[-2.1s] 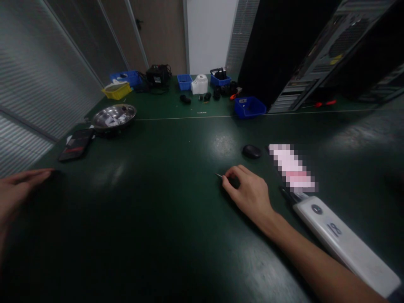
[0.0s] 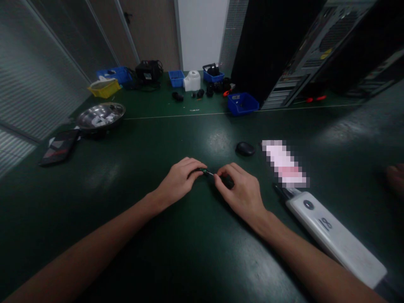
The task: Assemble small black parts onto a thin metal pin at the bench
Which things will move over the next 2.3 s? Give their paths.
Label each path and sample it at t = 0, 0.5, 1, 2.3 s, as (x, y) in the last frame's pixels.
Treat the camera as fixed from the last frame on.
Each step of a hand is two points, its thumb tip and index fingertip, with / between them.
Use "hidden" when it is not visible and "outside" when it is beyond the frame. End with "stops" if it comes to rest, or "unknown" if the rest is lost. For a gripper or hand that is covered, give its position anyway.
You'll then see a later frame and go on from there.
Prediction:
left hand: (203, 173)/(209, 170) (202, 172)/(211, 170) (203, 179)/(214, 176) (205, 177)/(211, 173)

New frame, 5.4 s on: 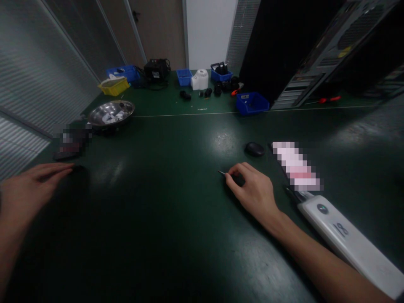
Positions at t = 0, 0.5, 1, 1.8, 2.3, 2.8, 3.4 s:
small black plastic part: hidden hidden hidden (207, 173) (206, 172) (210, 177) (213, 180)
right hand: (229, 175)/(231, 177) (229, 175)/(230, 177) (229, 175)/(230, 177) (230, 174)/(231, 176) (228, 177)/(228, 178) (227, 178)/(226, 180) (226, 180)/(224, 182)

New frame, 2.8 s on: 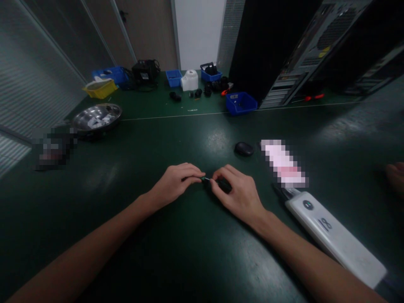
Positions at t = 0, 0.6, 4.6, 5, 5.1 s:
black-handled tool with thin metal pin: (218, 183) (219, 185) (222, 177) stops
small black plastic part: hidden hidden hidden (102, 165) (154, 170)
right hand: (215, 180)/(215, 182) (213, 182)/(212, 184) (219, 176)/(220, 179) stops

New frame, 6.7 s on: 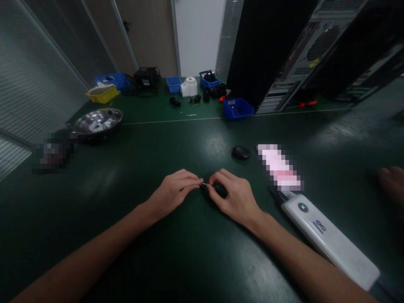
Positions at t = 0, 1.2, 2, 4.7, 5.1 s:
black-handled tool with thin metal pin: (216, 189) (220, 185) stops
small black plastic part: hidden hidden hidden (98, 175) (206, 180)
left hand: (196, 187)/(206, 182) (198, 189)/(211, 177) (203, 192)/(212, 187) (106, 179)/(110, 175) (202, 182)/(205, 182)
right hand: (210, 186)/(211, 186) (214, 181)/(213, 183) (217, 178)/(219, 181) stops

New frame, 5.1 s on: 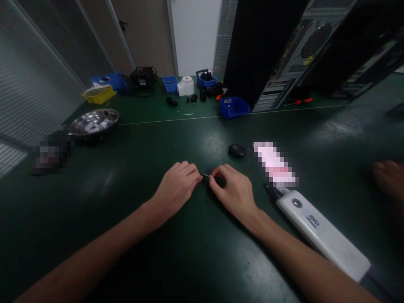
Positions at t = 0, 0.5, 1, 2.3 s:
small black plastic part: (201, 178) (192, 176) stops
left hand: (198, 181)/(201, 180) (195, 177)/(201, 174) (194, 179)/(200, 175) (192, 181)/(209, 170)

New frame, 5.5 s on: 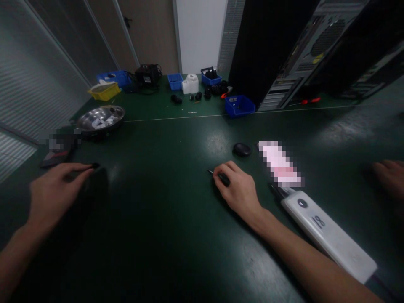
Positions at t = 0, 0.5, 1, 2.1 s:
right hand: (218, 176)/(215, 176) (216, 177)/(227, 187) (213, 179)/(213, 181) (213, 180)/(214, 180)

